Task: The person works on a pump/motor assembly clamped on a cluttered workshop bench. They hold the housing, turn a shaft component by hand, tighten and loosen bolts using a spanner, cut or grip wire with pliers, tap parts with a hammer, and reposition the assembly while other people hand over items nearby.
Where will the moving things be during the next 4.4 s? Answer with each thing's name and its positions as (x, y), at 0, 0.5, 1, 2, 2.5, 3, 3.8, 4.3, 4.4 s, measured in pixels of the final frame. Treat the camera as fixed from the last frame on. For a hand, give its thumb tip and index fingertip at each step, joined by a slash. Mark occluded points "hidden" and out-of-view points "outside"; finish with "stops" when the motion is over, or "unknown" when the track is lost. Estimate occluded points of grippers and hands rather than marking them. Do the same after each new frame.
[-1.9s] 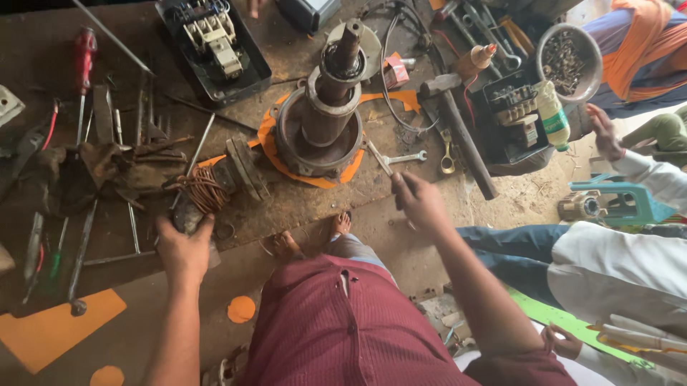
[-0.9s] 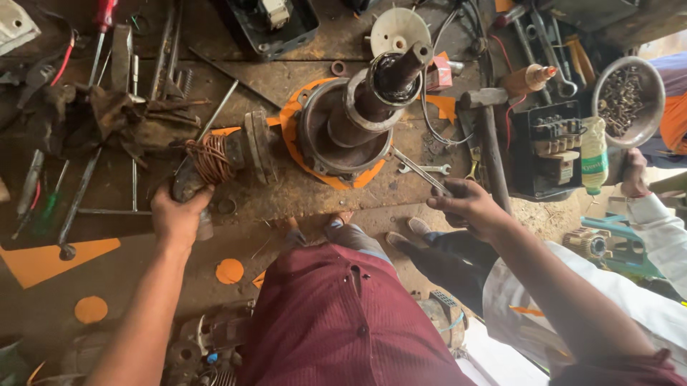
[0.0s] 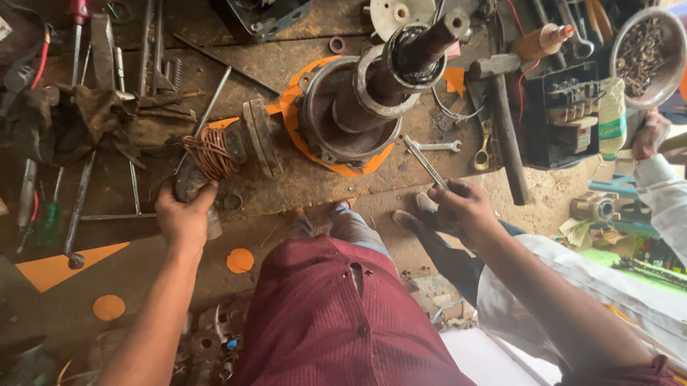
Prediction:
steel ring spanner: (429, 168) (424, 172) (415, 151) (400, 151) (374, 177) (378, 180) (397, 161) (379, 185) (363, 188)
pump assembly with rotor shaft and elbow pipe: (347, 114) (351, 109) (347, 97) (342, 86) (353, 87) (359, 93) stops
left hand: (213, 182)/(196, 177) (215, 175)/(197, 168) (215, 169)/(189, 160) (211, 159)/(180, 146) (217, 161)/(185, 157) (223, 165)/(196, 155) stops
right hand: (435, 193)/(438, 195) (428, 193)/(431, 194) (429, 169)/(418, 171) (411, 157)/(419, 159) (375, 188)/(363, 204) (378, 192)/(368, 196) (399, 165)/(403, 186) (385, 201)/(371, 210) (369, 200)/(352, 213)

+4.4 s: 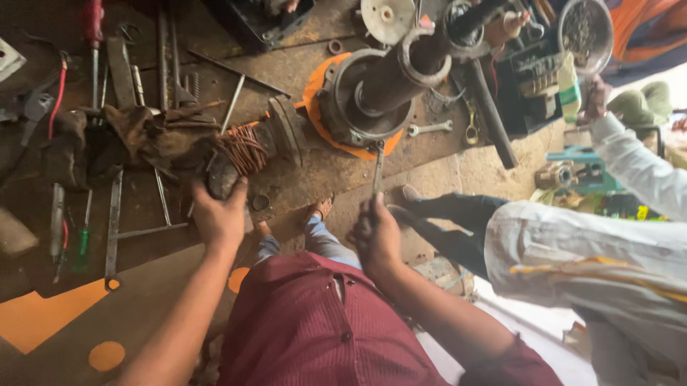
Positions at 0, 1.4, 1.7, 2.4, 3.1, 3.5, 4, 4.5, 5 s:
steel ring spanner: (377, 184) (394, 182) (391, 183) (377, 187) (402, 148) (412, 91) (398, 105) (410, 101) (413, 109)
pump assembly with rotor shaft and elbow pipe: (364, 101) (363, 100) (363, 102) (367, 104) (360, 87) (352, 73) (349, 68) (349, 68) (353, 76)
left hand: (244, 179)/(210, 174) (241, 179)/(196, 166) (240, 180)/(193, 171) (241, 184)/(192, 176) (295, 213)/(249, 211) (364, 241)/(370, 211) (358, 226)/(363, 206) (359, 234)/(356, 216) (370, 243)/(359, 225)
right hand: (385, 195)/(370, 209) (399, 202)/(401, 206) (384, 213)/(396, 212) (363, 212)/(371, 210) (404, 153)/(400, 171) (421, 99)/(422, 97) (399, 107)/(412, 114) (405, 103)/(413, 95) (408, 109)/(427, 101)

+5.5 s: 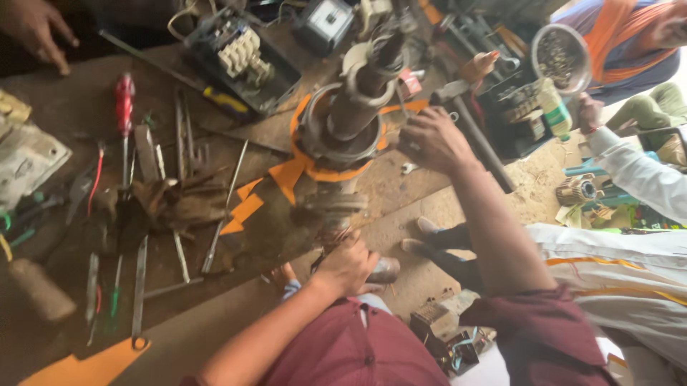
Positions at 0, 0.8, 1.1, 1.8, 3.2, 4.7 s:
steel ring spanner: (408, 146) (400, 145) (399, 144) (468, 214) (411, 167) (367, 197)
pump assembly with rotor shaft and elbow pipe: (337, 129) (327, 129) (328, 129) (307, 120) (302, 149) (320, 169)
left hand: (378, 293)/(364, 261) (372, 290)/(364, 255) (374, 288)/(362, 257) (404, 235)/(398, 206) (273, 151)/(262, 159) (330, 169)/(308, 121)
right hand: (396, 148)/(406, 143) (416, 133)/(396, 148) (413, 130)/(395, 148) (458, 236)/(450, 237) (406, 168)/(408, 136) (362, 199)/(374, 197)

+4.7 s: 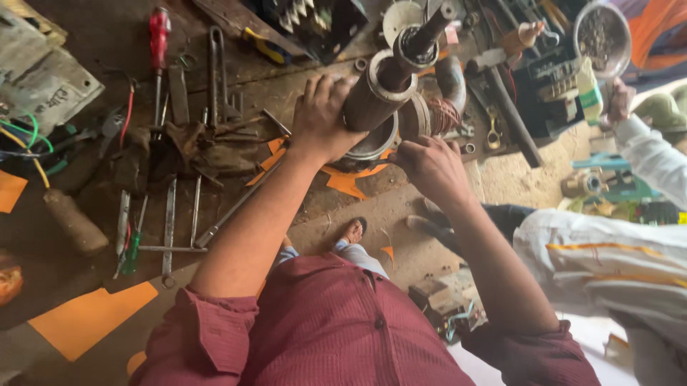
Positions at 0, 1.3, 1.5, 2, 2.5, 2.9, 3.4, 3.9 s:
steel ring spanner: (399, 160) (361, 191) (321, 190) (408, 188) (357, 189) (373, 195) (393, 178) (363, 191)
left hand: (366, 128)/(351, 75) (365, 129)/(347, 80) (365, 129)/(347, 80) (365, 131)/(348, 78) (372, 127)/(353, 92) (371, 123)/(352, 91) stops
right hand: (395, 161)/(406, 161) (358, 172)/(348, 180) (339, 179)/(331, 171) (378, 177)/(388, 179) (356, 177)/(348, 186) (371, 196)/(370, 196) (383, 179)/(386, 187) (365, 191)/(360, 193)

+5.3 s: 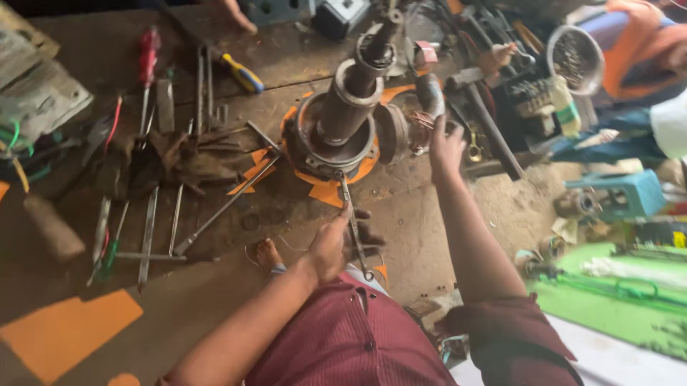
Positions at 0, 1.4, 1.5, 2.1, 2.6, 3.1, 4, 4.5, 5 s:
steel ring spanner: (354, 225) (367, 192) (367, 193) (371, 198) (346, 212) (357, 219) (393, 160) (388, 164) (381, 168)
pump assembly with rotor shaft and elbow pipe: (334, 134) (313, 116) (314, 116) (318, 117) (334, 130) (317, 130) (316, 120) (317, 122) (322, 123)
left hand: (343, 206)/(364, 219) (361, 180)/(365, 182) (359, 181)/(365, 184) (352, 186)/(378, 210) (344, 206)/(351, 236) (356, 228)/(359, 231) (370, 158)/(372, 152) (368, 162)/(375, 161) (383, 148)/(397, 172)
right hand: (439, 112)/(453, 118) (417, 96)/(430, 96) (419, 96)/(432, 96) (416, 89)/(417, 94) (424, 98)/(423, 100) (419, 92)/(430, 85) (416, 90)/(425, 83) (418, 94)/(426, 88) (416, 95)/(413, 102)

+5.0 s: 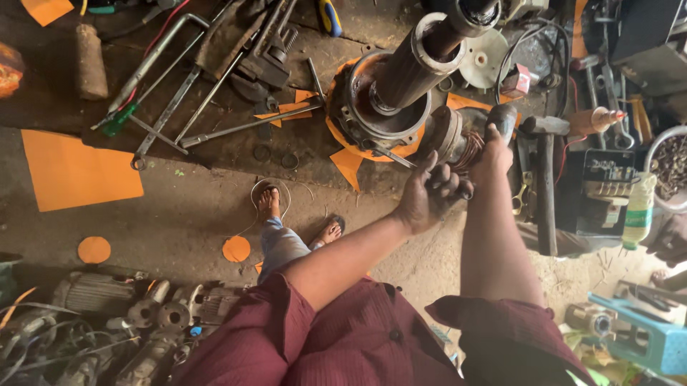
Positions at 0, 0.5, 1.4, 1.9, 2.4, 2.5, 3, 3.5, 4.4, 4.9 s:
steel ring spanner: (416, 169) (416, 188) (369, 202) (384, 208) (398, 184) (397, 183) (400, 188) (399, 198) (387, 191) (397, 190)
pump assembly with rotor shaft and elbow pipe: (383, 102) (388, 109) (377, 115) (379, 103) (382, 95) (383, 96) (385, 96) (389, 115) (374, 101) (370, 93)
left hand: (430, 151)/(431, 182) (438, 181)/(432, 202) (382, 220)/(382, 232) (398, 224)/(394, 227) (413, 192)/(412, 193) (412, 192)/(411, 193) (411, 189)/(420, 198) (384, 182)/(403, 214) (401, 196)/(404, 203) (410, 195)/(408, 200)

